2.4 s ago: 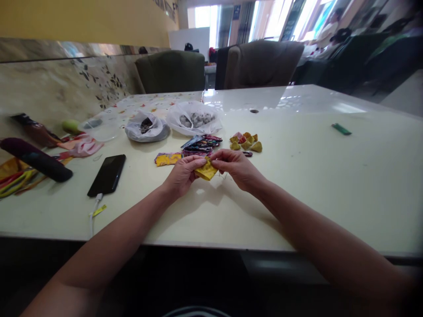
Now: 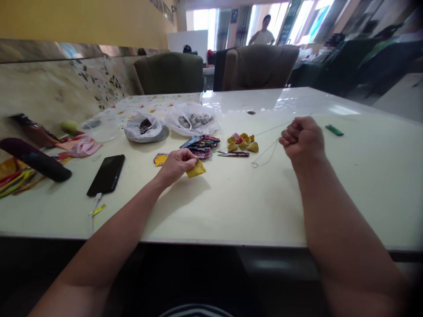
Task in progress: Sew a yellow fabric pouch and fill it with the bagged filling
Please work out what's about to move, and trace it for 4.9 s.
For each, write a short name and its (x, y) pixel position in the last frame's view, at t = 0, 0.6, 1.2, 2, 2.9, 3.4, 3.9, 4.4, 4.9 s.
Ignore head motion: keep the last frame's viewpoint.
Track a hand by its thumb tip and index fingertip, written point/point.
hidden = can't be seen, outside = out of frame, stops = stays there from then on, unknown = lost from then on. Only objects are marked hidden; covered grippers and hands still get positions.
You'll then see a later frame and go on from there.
sewing needle with dark thread: (279, 141) (271, 139) (208, 162) stops
left hand: (200, 162)/(195, 162) (199, 160)/(195, 161) (209, 163)/(204, 163) (209, 160)/(206, 160) (204, 158)/(205, 156) (206, 159)/(204, 158) (207, 159)/(204, 158) (207, 159)/(206, 159) (209, 161)/(206, 161)
right hand: (290, 115)/(302, 127) (271, 123)/(271, 130) (206, 164)/(208, 167) (207, 159)/(211, 162) (209, 159)/(208, 162) stops

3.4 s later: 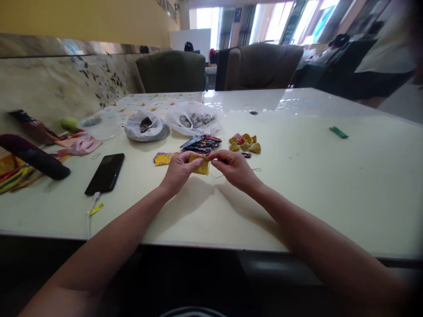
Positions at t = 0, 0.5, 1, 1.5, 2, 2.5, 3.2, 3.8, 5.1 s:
yellow fabric pouch: (202, 166) (202, 166) (203, 168) (204, 169) (206, 172) (207, 173) (191, 162) stops
sewing needle with dark thread: (210, 159) (209, 159) (210, 160) (210, 161) (207, 162) (207, 163) (343, 129) (212, 161) (305, 145)
left hand: (207, 159)/(205, 158) (208, 159)/(205, 158) (208, 160)/(207, 159) (210, 162)/(207, 161) (211, 167)/(209, 169) (210, 168)/(206, 172) (196, 157)/(192, 159) stops
right hand: (211, 161)/(207, 162) (211, 161)/(208, 163) (212, 162)/(208, 162) (210, 163)/(210, 163) (210, 162)/(209, 168) (208, 163)/(208, 169) (358, 120)/(361, 118) (211, 163)/(211, 165) (321, 129)/(327, 128)

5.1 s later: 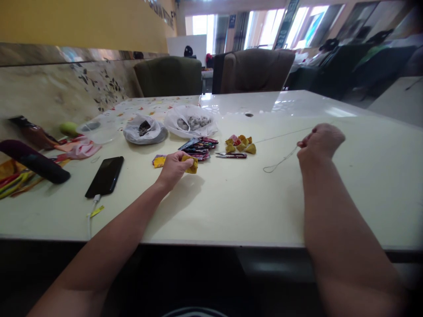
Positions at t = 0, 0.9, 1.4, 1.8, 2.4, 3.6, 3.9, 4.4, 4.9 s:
yellow fabric pouch: (191, 165) (201, 168) (200, 168) (201, 168) (200, 168) (202, 168) (201, 168) (202, 170) (204, 172)
sewing needle with dark thread: (297, 145) (208, 157) (207, 162) stops
left hand: (195, 159)/(191, 161) (206, 161)/(203, 160) (205, 161)/(202, 160) (205, 161)/(203, 160) (205, 161)/(201, 162) (205, 160)/(204, 160) (205, 161)/(204, 161) (206, 164)/(204, 163) (210, 167)/(205, 167)
right hand: (311, 130)/(316, 128) (209, 157)/(210, 161) (208, 162)/(207, 165) stops

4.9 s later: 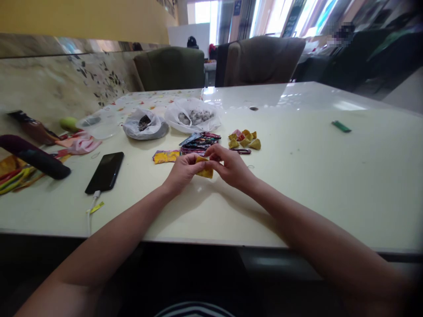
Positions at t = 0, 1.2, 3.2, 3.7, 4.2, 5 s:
yellow fabric pouch: (206, 168) (188, 158) (189, 159) (203, 167) (202, 164) (202, 164)
sewing needle with dark thread: (206, 158) (291, 138) (303, 141) (209, 159) (214, 152) (209, 157)
left hand: (212, 163)/(206, 164) (190, 152)/(186, 153) (192, 153)/(189, 154) (209, 159)/(206, 159) (205, 156)/(203, 156) (206, 157)/(204, 156)
right hand: (208, 161)/(206, 160) (314, 118)/(320, 115) (307, 116)/(306, 120) (206, 159)/(211, 165) (213, 152)/(216, 157) (209, 158)/(210, 163)

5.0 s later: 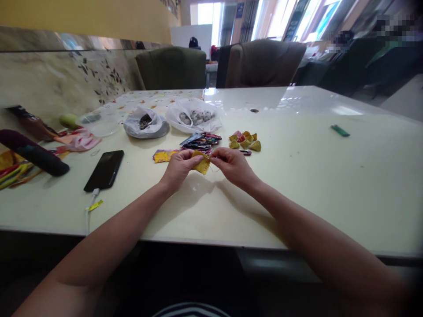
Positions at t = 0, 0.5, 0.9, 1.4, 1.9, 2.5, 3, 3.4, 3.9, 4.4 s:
yellow fabric pouch: (202, 164) (203, 164) (203, 164) (203, 164) (204, 165) (202, 167) (203, 169) (206, 170) (191, 159) (191, 157)
sewing needle with dark thread: (210, 158) (209, 157) (208, 157) (208, 157) (209, 158) (208, 158) (209, 158) (210, 154) (317, 129) (230, 145)
left hand: (207, 157)/(204, 156) (207, 157)/(203, 157) (208, 158)/(203, 159) (207, 157)/(204, 157) (207, 158)/(206, 158) (209, 160)/(204, 162) (207, 161)/(202, 165) (208, 165)/(203, 167) (193, 155)/(188, 156) (193, 153)/(189, 155)
right hand: (210, 158)/(211, 163) (209, 160)/(206, 162) (210, 160)/(207, 163) (210, 160)/(206, 161) (209, 160)/(208, 161) (208, 160)/(209, 155) (211, 156)/(212, 159) (216, 149)/(219, 153) (335, 116)/(349, 122) (230, 142)/(231, 143)

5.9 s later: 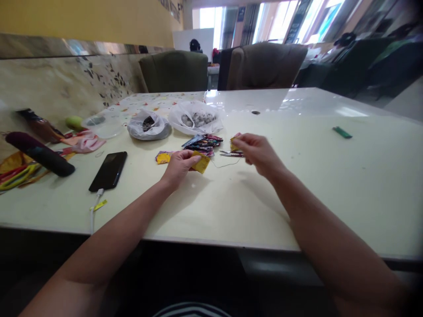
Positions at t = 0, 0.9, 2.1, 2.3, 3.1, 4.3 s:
sewing needle with dark thread: (233, 144) (211, 160) (210, 160) (211, 160) (210, 160) (238, 149)
left hand: (204, 156)/(201, 157) (208, 160)/(205, 159) (208, 160)/(204, 160) (208, 159)/(204, 159) (207, 159)/(205, 160) (207, 164)/(202, 166)
right hand: (232, 142)/(233, 146) (213, 160)/(212, 164) (211, 163)/(209, 165) (211, 162)/(209, 164) (211, 163)/(209, 161) (251, 125)/(255, 130)

